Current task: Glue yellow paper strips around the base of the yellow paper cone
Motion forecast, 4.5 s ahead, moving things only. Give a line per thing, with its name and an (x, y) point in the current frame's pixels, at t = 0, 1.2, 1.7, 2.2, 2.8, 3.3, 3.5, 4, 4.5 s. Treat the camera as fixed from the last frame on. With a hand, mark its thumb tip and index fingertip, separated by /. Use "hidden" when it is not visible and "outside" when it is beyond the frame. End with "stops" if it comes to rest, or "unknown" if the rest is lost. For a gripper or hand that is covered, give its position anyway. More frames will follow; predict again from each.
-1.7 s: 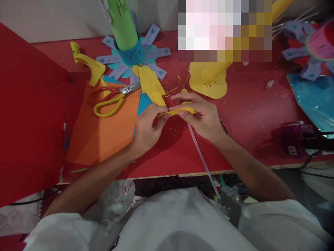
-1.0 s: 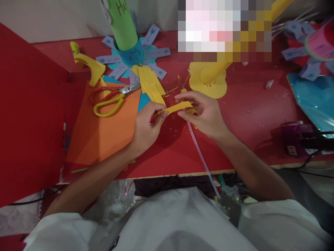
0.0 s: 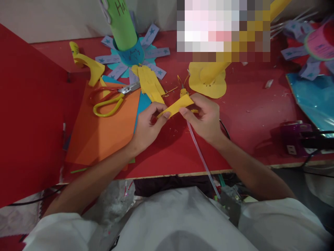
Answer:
yellow paper strip: (176, 106) (179, 115) (178, 115) (179, 115) (177, 113) (178, 116) stops
left hand: (172, 112)/(166, 116) (175, 121)/(168, 127) (173, 120)/(167, 127) (174, 120)/(168, 127) (173, 119)/(168, 126) (175, 120)/(169, 127) stops
right hand: (179, 110)/(181, 110) (183, 109)/(184, 109) (183, 109)/(185, 106) (184, 110)/(187, 109) (178, 115)/(185, 108) (180, 114)/(185, 109) (183, 112)/(188, 109) (178, 119)/(181, 108) (179, 112)/(181, 114)

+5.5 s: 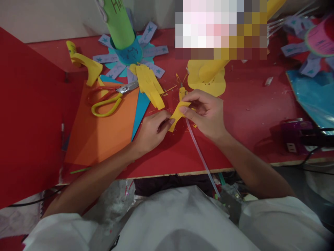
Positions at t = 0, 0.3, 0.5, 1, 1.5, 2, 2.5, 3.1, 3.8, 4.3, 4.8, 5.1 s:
yellow paper strip: (177, 114) (177, 114) (177, 115) (177, 115) (175, 109) (174, 110) (174, 110) (174, 109) (176, 103) (175, 103) (176, 101) (175, 105)
left hand: (172, 119)/(167, 127) (172, 119)/(169, 126) (172, 120)/(169, 125) (173, 119)/(170, 125) (167, 114)/(167, 119) (166, 113)/(169, 116) (165, 110)/(166, 114) (166, 110)/(166, 113) (162, 106)/(162, 111) (160, 104)/(159, 110) stops
right hand: (179, 110)/(181, 108) (179, 109)/(184, 111) (179, 110)/(184, 112) (180, 110)/(185, 114) (181, 103)/(185, 106) (175, 108)/(174, 108) (178, 109)/(172, 110) (178, 108)/(173, 111) (188, 96)/(181, 105) (187, 96)/(182, 105) (187, 95)/(183, 103) (185, 97)/(181, 106)

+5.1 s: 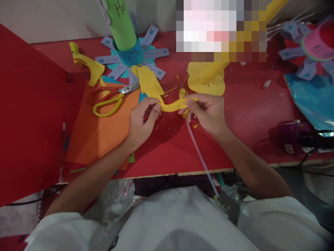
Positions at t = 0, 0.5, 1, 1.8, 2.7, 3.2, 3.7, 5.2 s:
yellow paper strip: (175, 105) (176, 105) (175, 108) (172, 111) (136, 94) (143, 76) stops
yellow hot glue gun: (185, 104) (185, 104) (185, 104) (185, 104) (197, 100) (193, 101) (192, 102) (235, 93)
yellow paper cone with flower base: (211, 71) (211, 71) (211, 71) (211, 71) (211, 71) (211, 71) (211, 71) (220, 63)
pile of yellow paper strips: (150, 83) (150, 83) (150, 83) (150, 83) (150, 83) (150, 83) (158, 89) (158, 84)
left hand: (160, 105)/(161, 109) (161, 106)/(160, 112) (160, 107)/(162, 111) (168, 111)/(165, 118) (131, 84)/(135, 84) (151, 97)/(151, 83) (156, 104)/(161, 95) (202, 80)/(205, 47)
right hand: (185, 98)/(181, 107) (186, 100)/(180, 106) (186, 101)/(181, 107) (200, 106)/(195, 105) (200, 107)/(196, 100) (198, 108)/(192, 100) (197, 108)/(192, 101) (229, 109)/(235, 97)

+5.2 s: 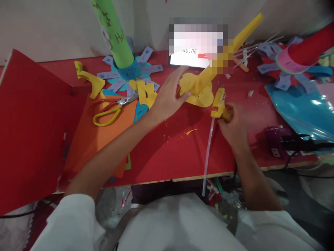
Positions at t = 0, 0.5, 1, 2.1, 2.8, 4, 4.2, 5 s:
yellow hot glue gun: (219, 104) (227, 102) (221, 106) (226, 118) (199, 139) (201, 140) (205, 140) (205, 140)
yellow paper cone with flower base: (204, 80) (199, 79) (192, 102) (191, 106) (190, 108) stops
left hand: (191, 93)/(191, 67) (203, 80)/(203, 59) (190, 123)/(191, 97) (183, 130)/(185, 99) (180, 134)/(186, 102) stops
right hand: (219, 117)/(222, 106) (226, 118)/(230, 105) (219, 118)/(223, 108) (217, 123)/(220, 121) (203, 138)/(202, 139) (209, 137)/(210, 143) (212, 137)/(214, 144) (208, 140)/(203, 137)

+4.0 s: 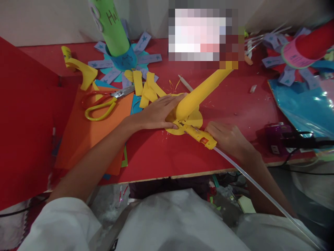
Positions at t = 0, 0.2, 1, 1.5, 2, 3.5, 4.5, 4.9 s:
yellow hot glue gun: (201, 137) (205, 136) (206, 137) (207, 138) (205, 136) (211, 134) stops
left hand: (179, 129)/(187, 96) (178, 129)/(186, 96) (180, 129)/(187, 97) (174, 118)/(187, 94) (152, 96)/(154, 96) (157, 151)/(175, 142) (152, 147)/(177, 141) (156, 144)/(170, 136)
right hand: (209, 133)/(210, 140) (212, 134)/(214, 141) (209, 137)/(203, 133) (206, 137)/(203, 132) (208, 134)/(203, 131) (213, 131)/(210, 127) stops

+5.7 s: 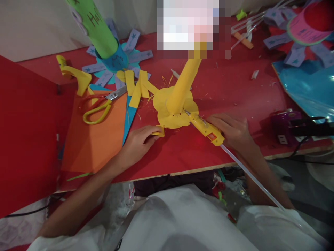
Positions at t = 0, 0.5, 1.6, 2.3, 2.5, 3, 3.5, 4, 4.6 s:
yellow hot glue gun: (207, 129) (211, 126) (203, 131) (194, 131) (193, 131) stops
yellow paper strip: (159, 131) (169, 123) (178, 123) (181, 132) stops
left hand: (157, 135)/(161, 133) (160, 131)/(170, 133) (181, 133)/(179, 138) (187, 149)/(177, 136) (177, 141)/(172, 126) (175, 136)/(172, 123) stops
right hand: (210, 127)/(205, 123) (211, 126)/(210, 120) (207, 128)/(201, 126) (203, 128)/(195, 126) (204, 128)/(197, 127) (205, 127)/(199, 128) (203, 127)/(200, 128) stops

